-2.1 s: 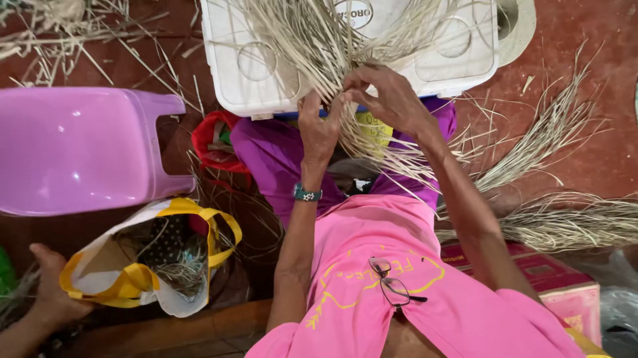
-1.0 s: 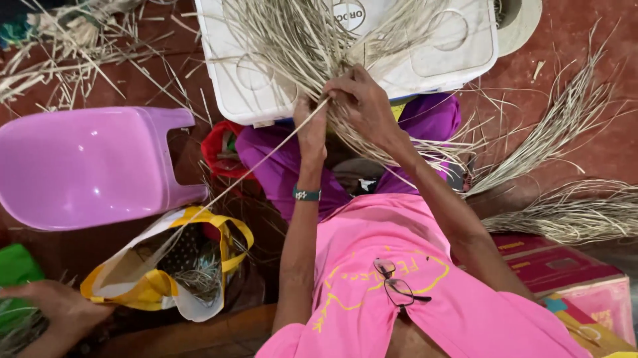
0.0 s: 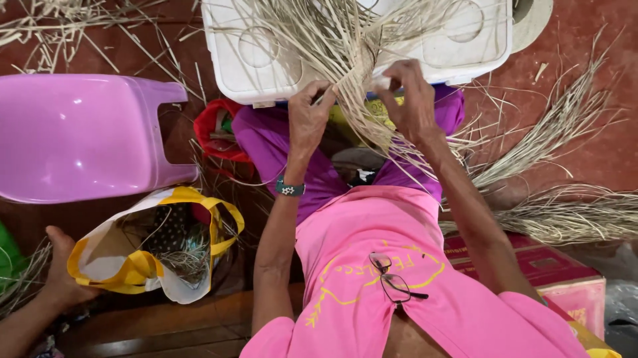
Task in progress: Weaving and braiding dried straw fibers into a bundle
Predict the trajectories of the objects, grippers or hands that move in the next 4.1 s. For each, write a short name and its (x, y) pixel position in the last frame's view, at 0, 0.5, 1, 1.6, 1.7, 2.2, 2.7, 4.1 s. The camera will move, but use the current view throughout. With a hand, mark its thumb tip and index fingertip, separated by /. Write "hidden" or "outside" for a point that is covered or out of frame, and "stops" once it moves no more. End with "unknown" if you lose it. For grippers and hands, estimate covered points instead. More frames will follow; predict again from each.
left hand: (335, 86)/(337, 94) (352, 95)/(354, 97) (351, 95)/(353, 92) (349, 90)/(347, 79) (350, 93)/(351, 89) (351, 98)/(355, 91) (354, 98)/(349, 102) (345, 85)/(352, 87)
right hand: (379, 83)/(389, 71) (363, 97)/(356, 85) (359, 92)/(356, 83) (370, 92)/(359, 85) (369, 81)/(360, 85) (354, 90)/(350, 86) (352, 87)/(350, 83) (364, 92)/(352, 88)

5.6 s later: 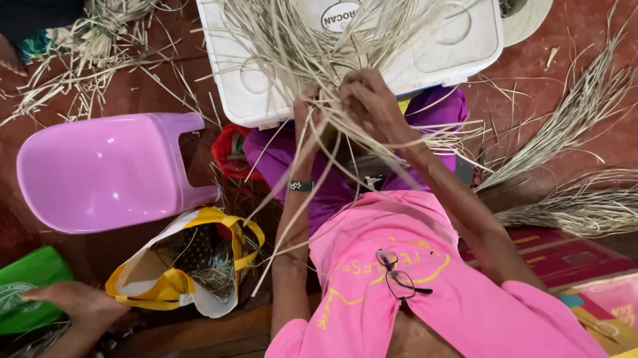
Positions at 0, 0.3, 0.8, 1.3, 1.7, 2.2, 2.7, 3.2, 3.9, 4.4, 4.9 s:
partly woven straw bundle: (339, 75) (337, 75) (340, 75) (355, 74) (348, 78) (349, 70) (351, 69) (348, 68) (350, 79) (351, 78) (351, 73)
left hand: (332, 97)/(337, 86) (322, 89)/(327, 85) (328, 87)/(332, 89) (242, 75)/(256, 51) (336, 85)/(318, 111) (342, 84)/(335, 93) (344, 77)/(343, 81) (323, 96)/(306, 83) (332, 97)/(333, 105) (339, 96)/(346, 101) (342, 92)/(345, 100)
right hand: (342, 88)/(343, 84) (323, 133)/(329, 89) (339, 110)/(344, 91) (361, 74)/(363, 91) (405, 75)/(392, 85) (341, 86)/(336, 76) (346, 71)/(349, 71) (328, 98)/(326, 83) (354, 78)/(341, 75) (351, 100)/(335, 93) (344, 91)/(340, 87)

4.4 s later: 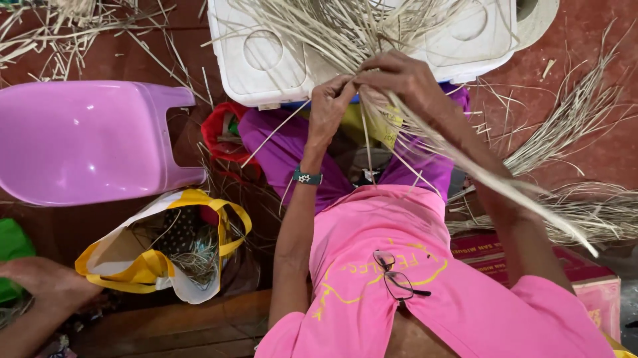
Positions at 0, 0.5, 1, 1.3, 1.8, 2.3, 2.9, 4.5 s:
partly woven straw bundle: (373, 62) (374, 57) (374, 54) (373, 51) (368, 49) (366, 56) (371, 54) (374, 57)
left hand: (357, 81)/(364, 86) (361, 76)/(363, 85) (361, 76)/(365, 71) (358, 77)/(368, 78) (357, 79)/(362, 88) (360, 87)/(362, 78) (354, 85)/(362, 85) (355, 67)/(362, 76)
right hand: (370, 86)/(356, 76) (364, 76)/(361, 70) (365, 69)/(361, 65) (366, 61)/(360, 63) (358, 65)/(353, 63) (360, 67)/(355, 62) (358, 66)/(358, 57) (372, 69)/(372, 68)

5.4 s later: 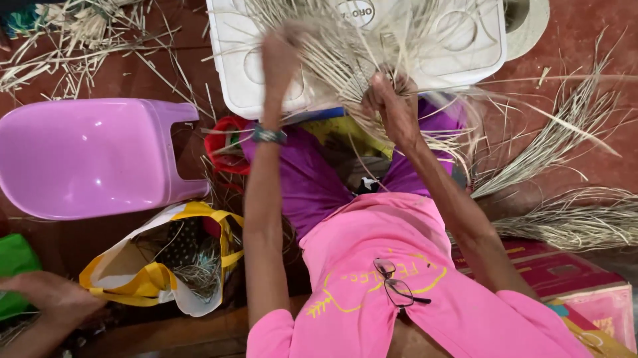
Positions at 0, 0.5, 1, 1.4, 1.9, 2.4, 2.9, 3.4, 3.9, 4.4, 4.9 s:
partly woven straw bundle: (373, 72) (361, 71) (362, 69) (356, 67) (366, 71) (362, 67) (355, 73) stops
left hand: (287, 39)/(298, 27) (351, 77)/(353, 84) (349, 83)/(350, 77) (345, 83)/(337, 78) (345, 71)/(333, 56) (341, 120)/(339, 117) (332, 96)/(334, 99) (344, 99)/(346, 102) (348, 94)/(348, 99) (344, 98)/(357, 84) (350, 94)/(355, 104)
right hand: (378, 77)/(381, 71) (371, 69)/(368, 68) (365, 67)/(350, 75) (353, 81)/(342, 73) (304, 148)/(303, 153) (345, 75)/(346, 70) (357, 81)/(349, 71) (355, 92)/(344, 92) (352, 91)/(348, 83) (353, 83)/(349, 77) (357, 101)/(351, 97)

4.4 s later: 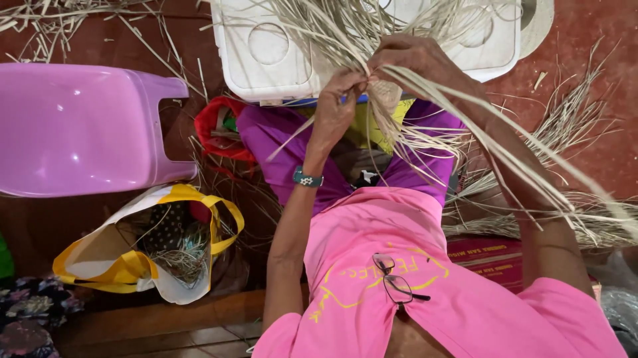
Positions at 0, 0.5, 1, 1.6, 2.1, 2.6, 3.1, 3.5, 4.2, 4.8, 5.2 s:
partly woven straw bundle: (379, 62) (375, 64) (374, 64) (373, 68) (368, 70) (371, 73) (374, 65) (384, 73) (383, 75) (381, 75) (378, 67)
left hand: (358, 90)/(375, 77) (366, 86)/(370, 97) (361, 93)/(363, 93) (349, 92)/(348, 101) (352, 95)/(354, 93) (357, 90)/(356, 91) (358, 91)/(364, 83) (328, 131)/(336, 91) (269, 69)/(265, 58) (362, 89)/(359, 93) (359, 84)/(362, 82)
right hand: (371, 76)/(367, 68) (372, 94)/(367, 89) (361, 88)/(361, 83) (370, 93)/(359, 89) (370, 92)/(359, 90) (378, 93)/(363, 89) (364, 78)/(363, 67) (366, 116)/(366, 104) (389, 99)/(392, 97) (411, 67)/(393, 66) (470, 56)/(448, 48)

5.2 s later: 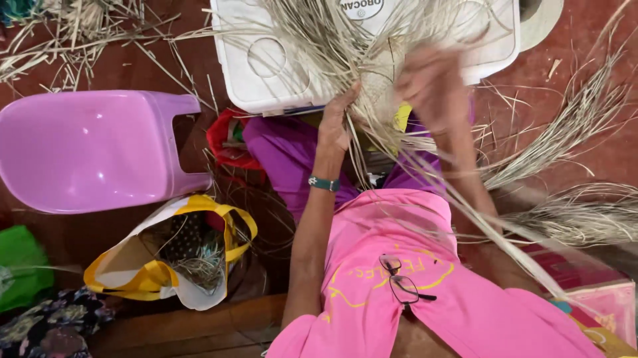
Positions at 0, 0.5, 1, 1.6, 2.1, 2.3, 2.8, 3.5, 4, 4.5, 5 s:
left hand: (356, 87)/(360, 84) (351, 83)/(344, 77) (339, 83)/(321, 80) (341, 101)/(344, 108) (350, 100)/(350, 111) (354, 97)/(356, 105) (356, 97)/(360, 106) (357, 102)/(363, 97) (359, 108)/(368, 105) (356, 105)/(363, 111) (358, 104)/(365, 109)
right hand: (458, 52)/(433, 46) (366, 85)/(355, 78) (336, 182)/(302, 177) (377, 95)/(360, 79) (367, 110)/(362, 101) (374, 85)/(368, 79) (362, 89)/(359, 88) (365, 89)/(360, 83) (357, 97)/(354, 87) (367, 103)/(365, 96) (370, 103)/(363, 96)

